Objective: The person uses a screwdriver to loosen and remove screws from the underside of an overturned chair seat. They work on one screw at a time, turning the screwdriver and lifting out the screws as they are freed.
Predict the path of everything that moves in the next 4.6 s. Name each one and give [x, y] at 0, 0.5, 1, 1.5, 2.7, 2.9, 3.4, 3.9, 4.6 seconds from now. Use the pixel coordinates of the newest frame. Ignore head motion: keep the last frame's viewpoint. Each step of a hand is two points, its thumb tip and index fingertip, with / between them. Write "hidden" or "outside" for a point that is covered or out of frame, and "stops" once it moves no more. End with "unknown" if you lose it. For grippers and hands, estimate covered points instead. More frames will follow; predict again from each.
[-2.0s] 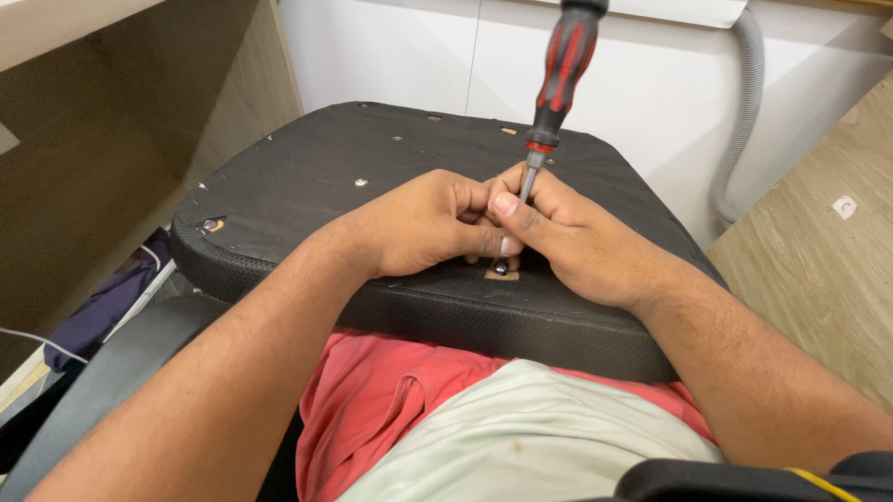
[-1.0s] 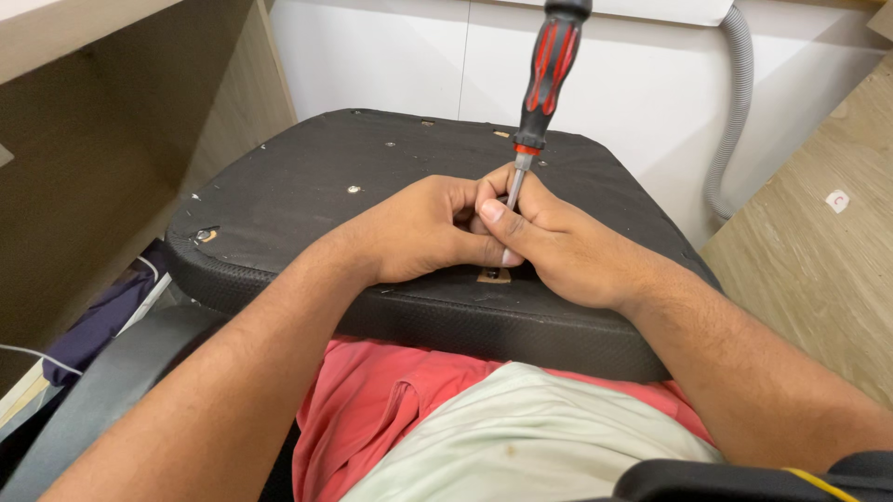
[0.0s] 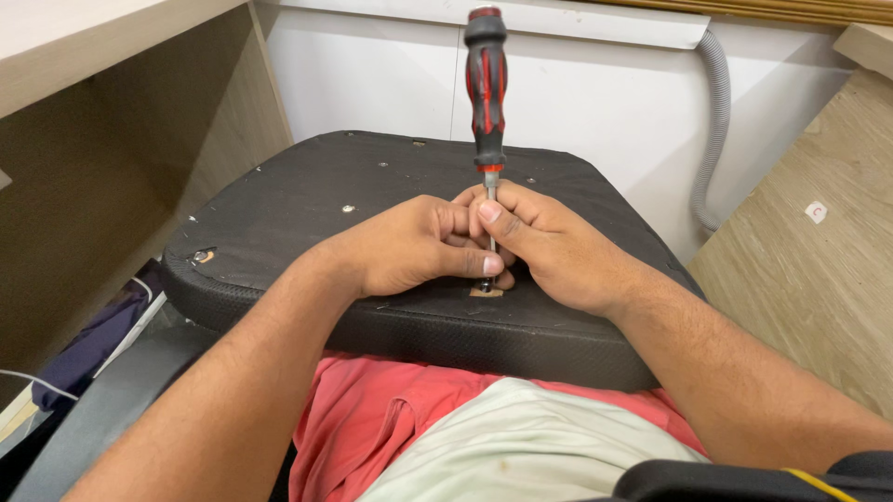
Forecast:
red and black screwdriver: [490, 160] [484, 161] [543, 158] [536, 140] [515, 158] [493, 158] [522, 143] [523, 150] [509, 162]
left hand: [505, 262]/[509, 266] [508, 294]/[482, 289] [511, 282]/[487, 284] [491, 261]/[486, 257] [498, 265]/[495, 276] [494, 270]/[511, 270] [501, 276]/[496, 274] [505, 284]/[489, 278] [510, 264]/[514, 259]
right hand: [487, 198]/[461, 228] [503, 191]/[487, 213] [514, 195]/[495, 203] [514, 192]/[501, 194] [509, 200]/[487, 223] [514, 197]/[491, 223] [527, 184]/[502, 182] [513, 198]/[492, 196] [501, 212]/[485, 238]

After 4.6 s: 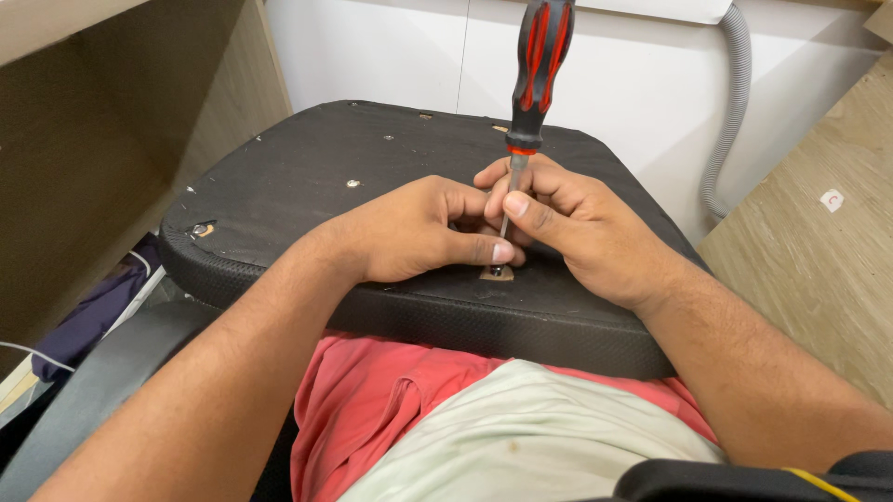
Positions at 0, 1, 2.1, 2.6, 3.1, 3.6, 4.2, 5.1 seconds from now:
red and black screwdriver: [523, 142] [547, 138] [544, 129] [550, 134] [552, 131] [546, 131] [552, 129] [560, 137]
left hand: [521, 251]/[525, 245] [511, 253]/[496, 249] [513, 236]/[518, 239] [517, 265]/[507, 247] [522, 268]/[507, 249] [519, 274]/[498, 261] [544, 268]/[506, 215] [521, 264]/[510, 261]
right hand: [514, 195]/[495, 223] [506, 190]/[482, 213] [499, 186]/[491, 211] [497, 192]/[494, 213] [493, 196]/[489, 214] [492, 201]/[493, 213] [493, 197]/[485, 200] [508, 180]/[512, 227]

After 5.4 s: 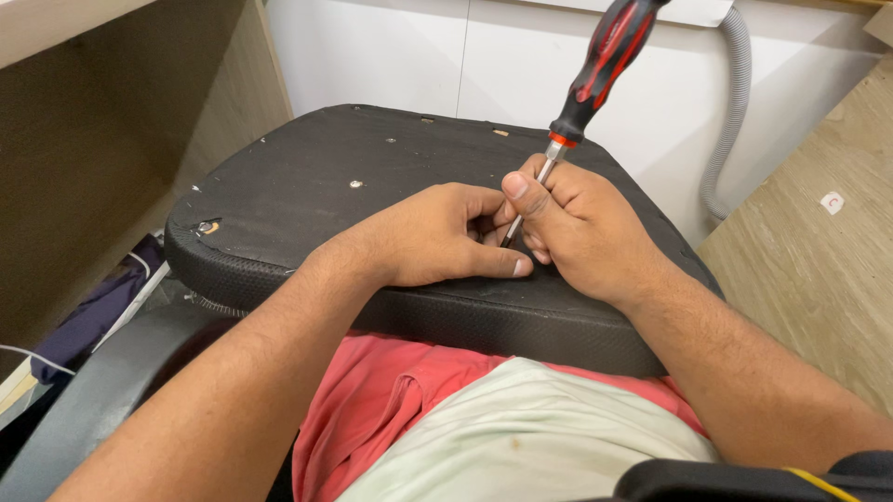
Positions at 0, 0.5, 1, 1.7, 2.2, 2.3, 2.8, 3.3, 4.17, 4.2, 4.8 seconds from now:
red and black screwdriver: [567, 131] [547, 133] [530, 128] [532, 127] [538, 127] [539, 127] [543, 126] [540, 124] [558, 132] [556, 134] [576, 137]
left hand: [525, 271]/[497, 253] [520, 253]/[508, 259] [520, 243]/[526, 239] [526, 239]/[527, 239] [526, 244]/[512, 243] [524, 242]/[517, 241] [519, 231]/[527, 237] [523, 240]/[521, 237] [521, 239]/[526, 239] [521, 241]/[525, 240] [528, 254]/[508, 247]
right hand: [515, 176]/[512, 222] [504, 187]/[502, 208] [510, 185]/[499, 206] [512, 185]/[500, 202] [513, 183]/[496, 200] [515, 185]/[497, 200] [516, 185]/[501, 200] [511, 193]/[501, 202] [510, 198]/[502, 209] stops

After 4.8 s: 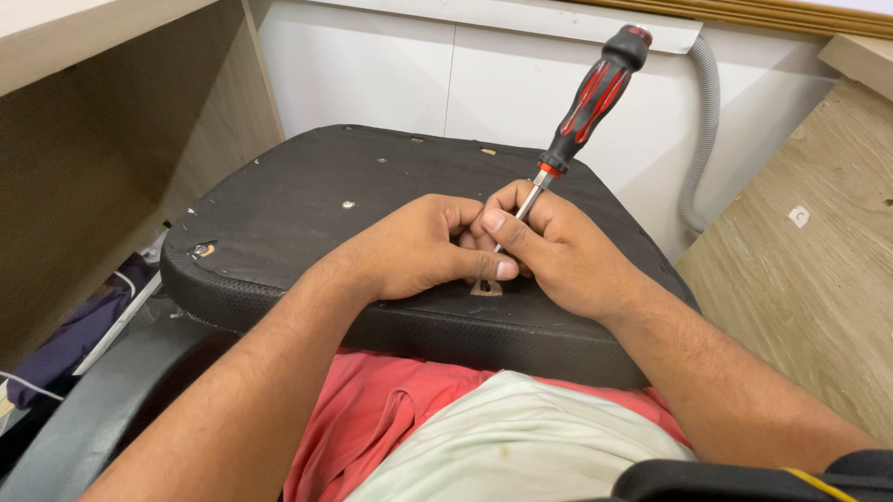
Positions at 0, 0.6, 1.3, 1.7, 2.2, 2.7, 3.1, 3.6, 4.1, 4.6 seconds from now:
red and black screwdriver: [554, 162] [554, 161] [552, 161] [546, 161] [552, 163] [552, 159] [551, 158] [547, 153] [608, 154] [588, 156]
small dark metal screw: [484, 284] [483, 281] hidden hidden hidden hidden hidden [485, 286] [485, 266] [487, 265]
left hand: [512, 271]/[493, 265] [502, 254]/[504, 257] [509, 289]/[488, 275] [506, 277]/[501, 273] [502, 277]/[491, 273] [509, 271]/[507, 271] [507, 280]/[491, 267] [503, 271]/[501, 272] [501, 296]/[503, 276] [507, 297]/[501, 279]
right hand: [494, 214]/[488, 232] [493, 212]/[489, 231] [491, 221]/[490, 219] [487, 228]/[485, 219] [488, 229]/[483, 219] [488, 228]/[481, 213] [489, 234]/[476, 213] [491, 235]/[478, 212] [537, 190]/[525, 203] [528, 198]/[519, 217]

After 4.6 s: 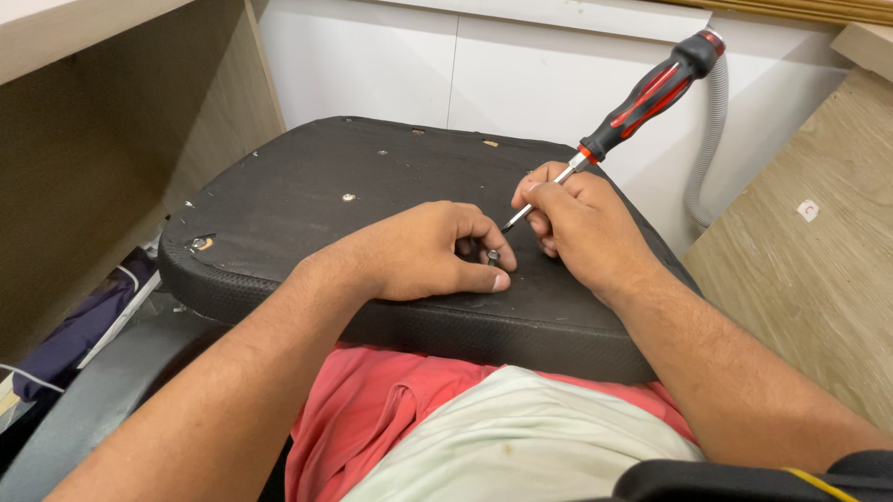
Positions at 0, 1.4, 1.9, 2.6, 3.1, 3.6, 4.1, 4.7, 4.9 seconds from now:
red and black screwdriver: [596, 145] [583, 146] [596, 143] [599, 148] [605, 112] [543, 130] [546, 121] [527, 134] [525, 137]
small dark metal screw: [493, 257] [487, 280] [489, 253] [488, 256] [485, 250] [506, 315] [519, 293] [501, 314] [499, 312]
black padded chair seat: [409, 229] [409, 229] [409, 229] [413, 226] [407, 235] [389, 259] [400, 250] stops
left hand: [513, 289]/[506, 271] [512, 267]/[503, 271] [507, 279]/[507, 267] [503, 287]/[472, 278] [504, 279]/[456, 270] [504, 367]/[480, 338] [518, 324]/[513, 312] [524, 307]/[508, 290] [530, 309]/[508, 291]
right hand: [535, 189]/[525, 208] [536, 183]/[529, 214] [545, 174]/[534, 203] [545, 180]/[535, 214] [553, 161]/[543, 197] [552, 157]/[548, 192] [567, 141]/[580, 186] [556, 157]/[572, 194] [553, 160]/[569, 196]

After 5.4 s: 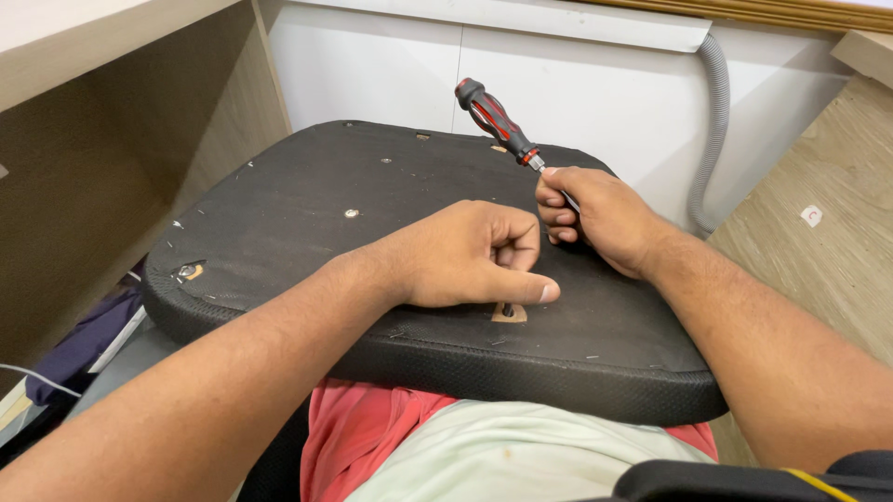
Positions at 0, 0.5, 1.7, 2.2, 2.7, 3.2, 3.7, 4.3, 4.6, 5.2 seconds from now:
red and black screwdriver: [522, 151] [524, 150] [600, 131] [572, 136] [543, 128] [509, 127] [519, 126] [531, 121] [533, 131] [526, 129]
left hand: [549, 297]/[495, 278] [545, 288]/[512, 290] [555, 231]/[537, 224] [555, 238]/[535, 239] [532, 231]/[504, 234] [517, 231]/[486, 235] [513, 229]/[495, 232] [521, 233]/[497, 234] stops
right hand: [545, 169]/[564, 205] [550, 169]/[561, 203] [569, 164]/[557, 181] [546, 184]/[536, 182] [523, 178]/[513, 168] [500, 168]/[492, 164] [526, 120]/[501, 135] [546, 103]/[514, 128] [568, 98]/[511, 130] [539, 118]/[504, 135]

